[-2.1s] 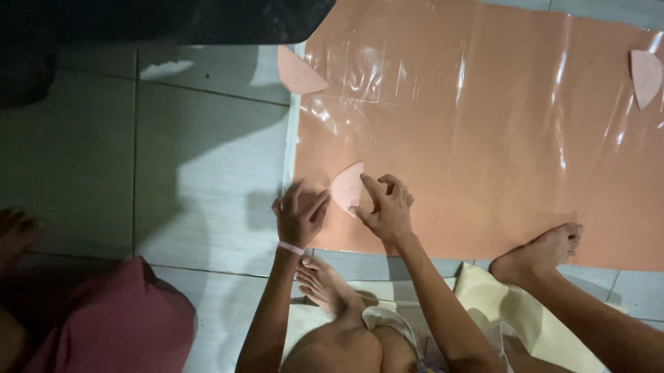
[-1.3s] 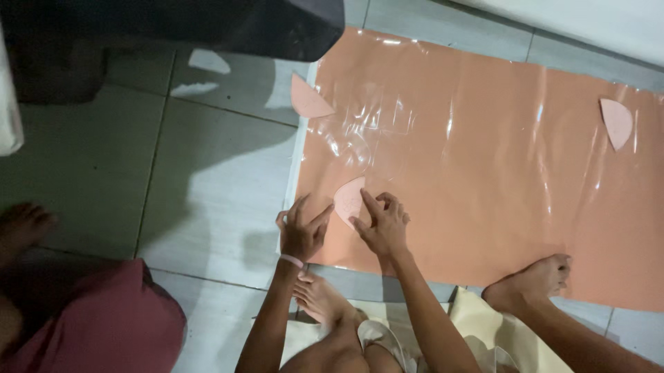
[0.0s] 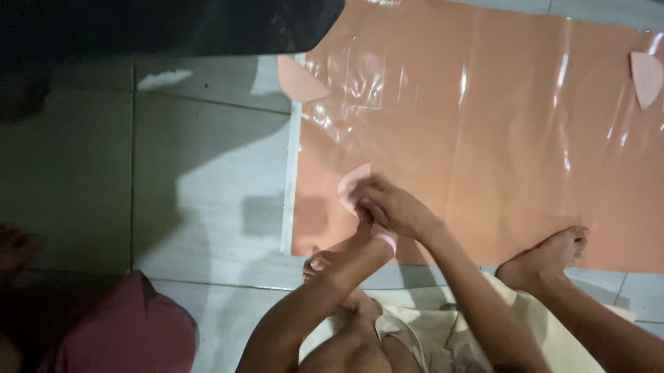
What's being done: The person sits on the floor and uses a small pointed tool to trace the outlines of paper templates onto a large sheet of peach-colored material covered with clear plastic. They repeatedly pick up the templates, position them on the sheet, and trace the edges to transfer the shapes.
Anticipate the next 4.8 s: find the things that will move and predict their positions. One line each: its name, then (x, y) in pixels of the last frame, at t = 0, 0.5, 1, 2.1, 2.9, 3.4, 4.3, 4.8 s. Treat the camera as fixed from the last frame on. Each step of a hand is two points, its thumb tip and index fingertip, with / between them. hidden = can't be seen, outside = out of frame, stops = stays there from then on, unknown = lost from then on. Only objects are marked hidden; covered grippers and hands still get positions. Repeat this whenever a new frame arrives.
pink half-moon paper template: (353, 185) (357, 186) (357, 190) (375, 188) (379, 185) (385, 182) (386, 180) (385, 176)
left hand: (367, 214)/(377, 197) (369, 213)/(375, 198) (367, 210)/(374, 192) (372, 207)/(382, 179) (375, 206)/(384, 179) (402, 210)/(401, 197) (400, 205)/(402, 201) (390, 199)/(394, 187)
right hand: (372, 207)/(364, 204) (377, 223)/(366, 218) (392, 173)/(377, 163) (444, 163)/(432, 159) (440, 167)/(429, 164) (415, 188)/(405, 177) (394, 200)/(382, 192) (424, 177)/(414, 164)

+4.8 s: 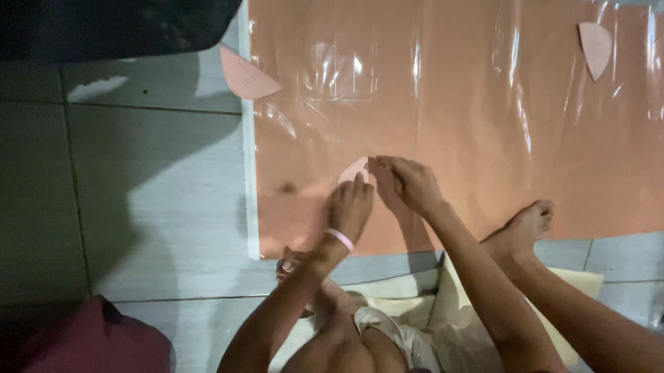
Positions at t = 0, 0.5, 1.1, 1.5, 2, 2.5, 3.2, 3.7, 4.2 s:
pink half-moon paper template: (355, 175) (371, 190) (380, 191) (384, 184) (380, 184) (381, 183) (394, 179) (388, 185) (413, 197)
small thin pointed tracing tool: hidden (415, 169) (433, 166) (431, 165) hidden hidden hidden (487, 193) hidden
left hand: (362, 198)/(365, 186) (368, 211)/(374, 189) (379, 212)/(382, 194) (383, 212)/(385, 198) (409, 210)/(413, 195) (407, 211)/(411, 196) (396, 205)/(398, 192) (384, 206)/(381, 196) (379, 188)/(375, 186)
right hand: (392, 173)/(381, 161) (436, 182)/(420, 174) (460, 178)/(450, 168) (456, 175)/(448, 168) (398, 213)/(381, 207) (396, 209)/(386, 205) (419, 208)/(413, 193) (535, 206)/(579, 205) (493, 267)/(511, 245)

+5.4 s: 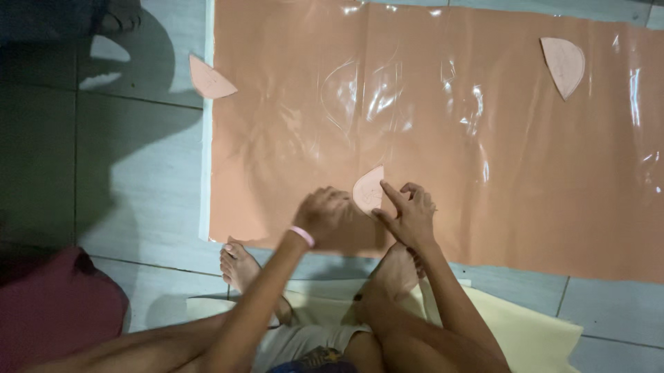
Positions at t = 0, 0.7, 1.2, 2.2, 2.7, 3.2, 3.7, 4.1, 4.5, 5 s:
pink half-moon paper template: (368, 191) (356, 184) (353, 179) (351, 187) (373, 204) (390, 204) (390, 197) (388, 196) (391, 191) (402, 178)
small thin pointed tracing tool: hidden hidden hidden (366, 165) (395, 223) (427, 249) (426, 211) hidden hidden hidden
left hand: (346, 204)/(349, 199) (390, 209)/(384, 190) (391, 217)/(388, 198) (348, 206)/(353, 189) (372, 226)/(380, 205) (390, 227)/(398, 201) (379, 236)/(392, 210) (419, 228)/(424, 209) (419, 229)/(426, 210) (394, 216)/(399, 191)
right hand: (375, 209)/(386, 181) (367, 194)/(362, 183) (344, 212)/(337, 210) (380, 175)/(375, 163) (413, 235)/(407, 225) (451, 258)/(443, 253) (449, 224)/(443, 219) (390, 222)/(381, 219) (388, 212)/(379, 203) (431, 188)/(424, 180)

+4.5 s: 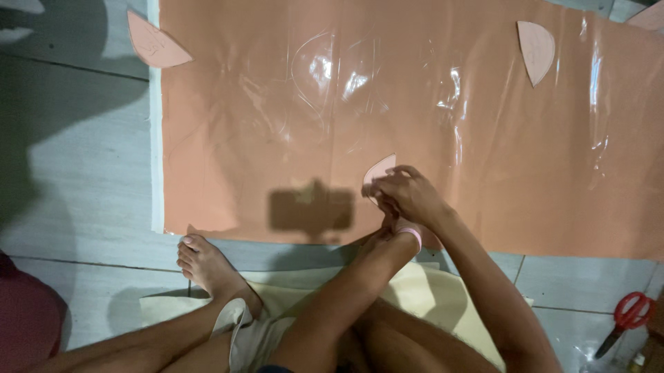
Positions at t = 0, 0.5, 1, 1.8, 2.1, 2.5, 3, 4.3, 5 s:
pink half-moon paper template: (380, 174) (394, 161) (416, 190) (391, 181) (377, 175) (373, 174) (366, 171) (384, 165) (401, 178)
left hand: (407, 210)/(413, 191) (388, 201)/(392, 174) (414, 213)/(415, 203) (366, 194)/(366, 171) (356, 194)/(363, 175) (361, 193)/(359, 173) (387, 191)/(382, 173) (378, 191)/(381, 178) (395, 201)/(403, 184)
right hand: (383, 197)/(374, 189) (427, 170)/(420, 162) (457, 227)/(450, 222) (393, 206)/(412, 175) (384, 200)/(396, 169) (379, 198)/(389, 167) (391, 180)/(386, 168) (409, 171)/(405, 158) (412, 206)/(423, 187)

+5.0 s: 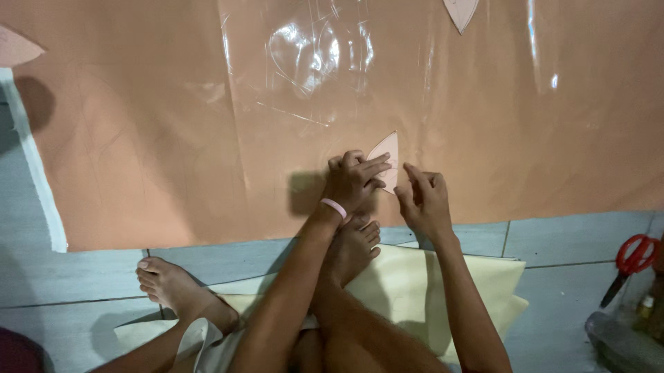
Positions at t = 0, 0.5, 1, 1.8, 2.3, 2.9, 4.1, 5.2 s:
pink half-moon paper template: (385, 161) (388, 157) (393, 147) (393, 152) (397, 148) (441, 151) (421, 154) (405, 156)
left hand: (382, 186)/(388, 167) (381, 184)/(387, 167) (410, 186)/(408, 177) (408, 180)/(414, 166) (389, 169)/(389, 160) (429, 179)/(426, 173) (415, 164)/(427, 154) (429, 210)/(434, 192)
right hand: (400, 190)/(408, 168) (416, 179)/(425, 165) (406, 188)/(394, 184) (417, 143)/(408, 131) (414, 187)/(408, 180) (434, 184)/(448, 159) (474, 158)/(482, 146) (411, 195)/(396, 187)

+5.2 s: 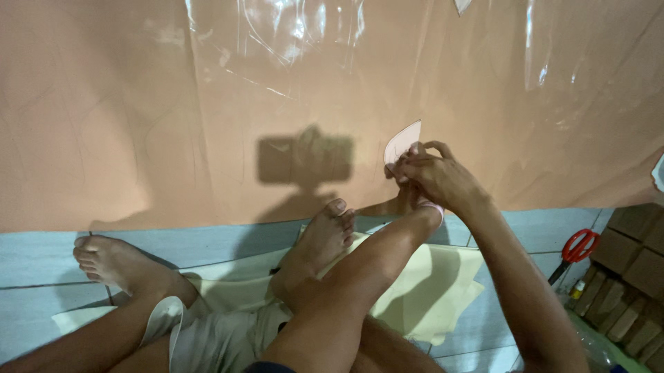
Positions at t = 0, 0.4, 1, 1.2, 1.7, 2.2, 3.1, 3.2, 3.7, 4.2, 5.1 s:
pink half-moon paper template: (402, 144) (406, 145) (420, 132) (421, 129) (363, 101) outside stops
pink half-moon paper template: hidden hidden hidden hidden outside outside outside outside outside (528, 107) (532, 94)
left hand: (421, 198)/(426, 181) (439, 202)/(441, 181) (414, 166)/(417, 158) (406, 155)/(423, 146) (368, 105)/(338, 93) outside (311, 32)/outside (307, 50)/(288, 16) (341, 69)/(325, 44) (383, 103)/(376, 78) (426, 142)/(432, 105)
right hand: (415, 181)/(399, 172) (409, 153)/(405, 153) (439, 163)/(433, 156) (447, 198)/(437, 185) (450, 266)/(447, 255) (452, 229)/(451, 222) (482, 151)/(503, 147) (541, 75)/(563, 77) outside (452, 153)/(468, 119) (446, 138)/(473, 106)

